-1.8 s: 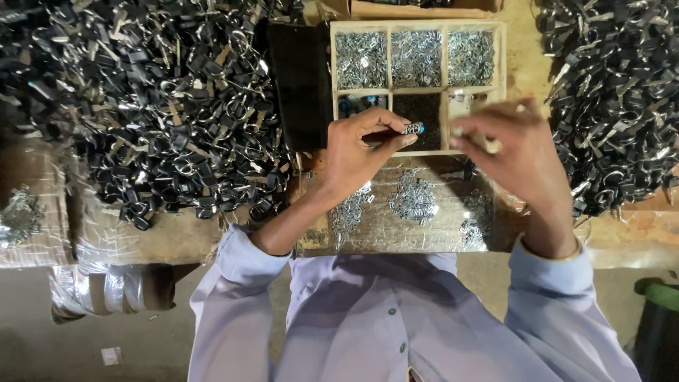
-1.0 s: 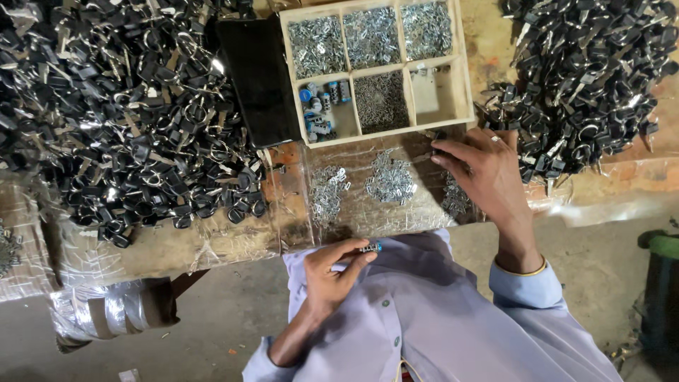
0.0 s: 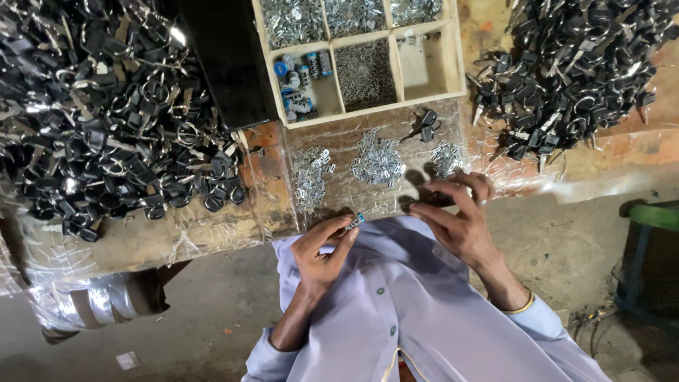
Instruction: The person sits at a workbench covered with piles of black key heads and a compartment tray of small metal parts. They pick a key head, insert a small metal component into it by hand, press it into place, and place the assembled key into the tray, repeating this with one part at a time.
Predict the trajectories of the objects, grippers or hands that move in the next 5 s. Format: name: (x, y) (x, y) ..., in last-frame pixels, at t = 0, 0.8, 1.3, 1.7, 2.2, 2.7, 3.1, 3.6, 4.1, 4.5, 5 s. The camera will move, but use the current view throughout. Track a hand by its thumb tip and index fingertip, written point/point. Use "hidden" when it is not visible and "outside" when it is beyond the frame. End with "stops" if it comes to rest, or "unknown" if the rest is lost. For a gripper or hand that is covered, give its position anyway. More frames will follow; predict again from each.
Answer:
small metal lock cylinder with blue cap: (354, 222) (312, 232) (307, 236) (306, 235) (315, 225) (321, 221) (319, 223) (315, 226) (319, 221) (313, 224) (285, 232)
left hand: (352, 231)/(346, 216) (313, 241)/(305, 226) (306, 246)/(298, 236) (304, 245)/(297, 236) (315, 235)/(306, 225) (321, 231)/(313, 220) (319, 233)/(309, 223) (314, 237)/(308, 231) (319, 230)/(310, 221) (314, 233)/(304, 223) (286, 240)/(276, 233)
right hand: (413, 217)/(412, 207) (369, 233)/(363, 228) (322, 241)/(320, 231) (326, 233)/(320, 223) (340, 238)/(348, 208) (365, 225)/(363, 218) (332, 226)/(335, 215) (328, 237)/(325, 226) (362, 222)/(356, 216) (328, 229)/(327, 223) (299, 229)/(286, 217)

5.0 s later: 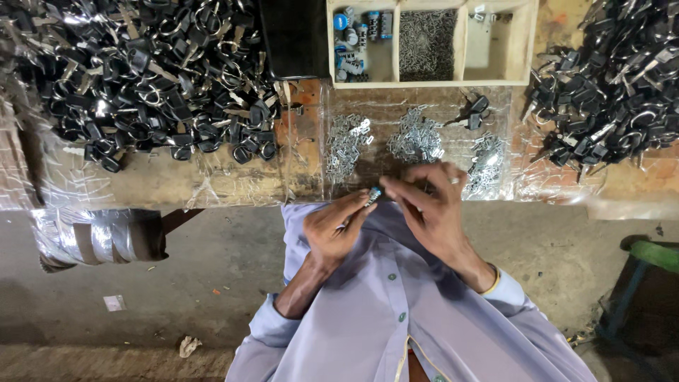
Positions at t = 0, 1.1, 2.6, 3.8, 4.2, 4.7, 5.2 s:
small metal lock cylinder with blue cap: (372, 196) (396, 194) (395, 191) (419, 185) (408, 188) (408, 187) (419, 203)
left hand: (370, 205)/(363, 195) (391, 205)/(388, 192) (381, 204)/(384, 190) (416, 195)/(410, 183) (405, 198)/(400, 186) (398, 200)/(399, 188) (414, 213)/(422, 203)
right hand: (388, 196)/(382, 178) (407, 202)/(411, 193) (400, 201)/(407, 180) (468, 194)/(472, 182) (455, 200)/(457, 193) (413, 199)/(420, 190) (429, 210)/(434, 191)

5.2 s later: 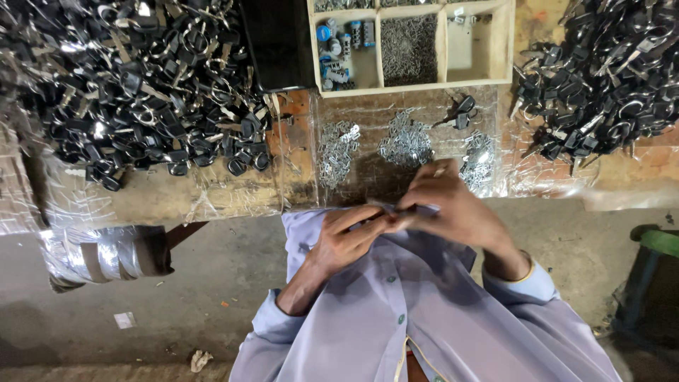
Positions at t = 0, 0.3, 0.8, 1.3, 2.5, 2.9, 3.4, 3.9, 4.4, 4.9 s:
small metal lock cylinder with blue cap: (388, 214) (399, 220) (443, 218) (401, 256) hidden hidden hidden hidden hidden hidden
black-headed keys on a ring: (462, 111) (479, 127) (461, 197) (425, 220) hidden hidden hidden hidden hidden hidden
black-headed keys on a ring: hidden hidden hidden hidden (573, 84) (560, 105) (492, 108) (472, 93) (478, 67) (478, 67)
left hand: (384, 225)/(390, 215) (397, 225)/(396, 212) (432, 221)/(439, 208) (393, 256)/(396, 250) (422, 177)/(421, 157) (392, 58)/(427, 36) (373, 29)/(401, 3) (410, 7)/outside outside outside
right hand: (398, 222)/(402, 202) (483, 144)/(501, 126) (482, 211)/(486, 193) (439, 260)/(442, 247) (656, 97)/(675, 96) (677, 110)/(671, 104) (516, 74)/(545, 70) (484, 39)/(485, 23) outside outside

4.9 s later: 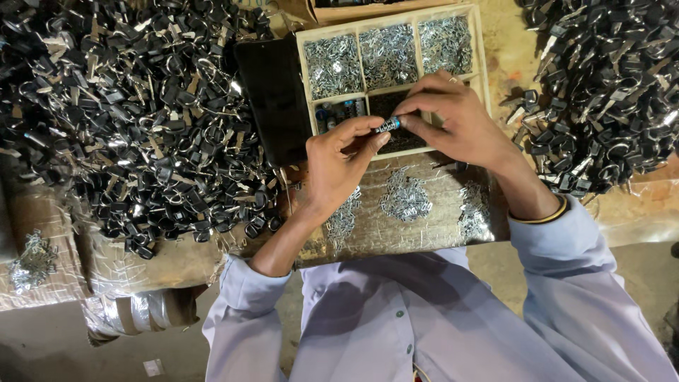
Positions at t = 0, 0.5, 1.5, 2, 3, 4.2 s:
small metal lock cylinder with blue cap: (387, 125) (377, 130) (377, 136) (375, 139) stops
left hand: (384, 136)/(380, 118) (374, 144)/(369, 128) stops
right hand: (404, 121)/(401, 113) (393, 117)/(393, 107) (396, 130)/(388, 121) (388, 134)/(379, 127) (382, 136)/(372, 131) (383, 140)/(379, 134)

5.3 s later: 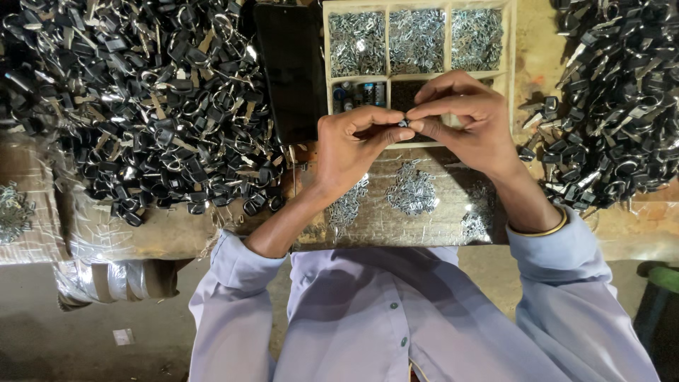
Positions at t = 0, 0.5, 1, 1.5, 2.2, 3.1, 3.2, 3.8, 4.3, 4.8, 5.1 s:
small metal lock cylinder with blue cap: (403, 123) (412, 113) (422, 110) (425, 109) (423, 111) (421, 113) (420, 115) (421, 111) (420, 116) (421, 111) (414, 116)
left hand: (402, 129)/(402, 115) (402, 124)/(404, 102) (412, 122)/(412, 101) (415, 120)/(414, 103) (411, 124)/(413, 108) (409, 125)/(409, 112) stops
right hand: (415, 125)/(412, 113) (433, 93)/(438, 90) (434, 111)/(434, 102) (440, 101)/(443, 93) (438, 103)/(440, 89) (433, 106)/(427, 95) (430, 103)/(428, 93) (439, 101)/(446, 95) (430, 113)/(425, 106) (436, 106)/(431, 95) (430, 114)/(429, 103)

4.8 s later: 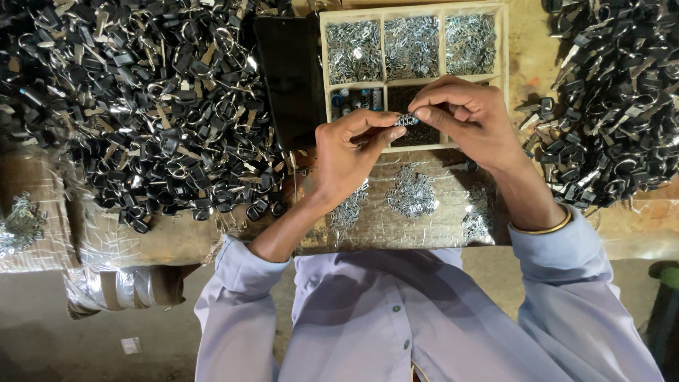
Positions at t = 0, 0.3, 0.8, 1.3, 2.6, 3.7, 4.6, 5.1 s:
small metal lock cylinder with blue cap: (406, 120) (400, 124) (401, 143) (417, 222) (378, 286) (335, 291) (354, 293) (339, 301)
left hand: (396, 131)/(396, 118) (394, 134)/(393, 122) (393, 155)/(390, 143) (407, 231)/(402, 220) (376, 296)/(370, 285) (334, 303)/(326, 290) (352, 305)/(347, 291) (337, 312)/(330, 301)
right hand: (420, 115)/(415, 105) (415, 122)/(413, 112) (461, 166)/(461, 157) (463, 260)/(473, 247) (396, 291)/(395, 285) (352, 296)/(356, 272) (362, 304)/(365, 299) (352, 301)/(351, 286)

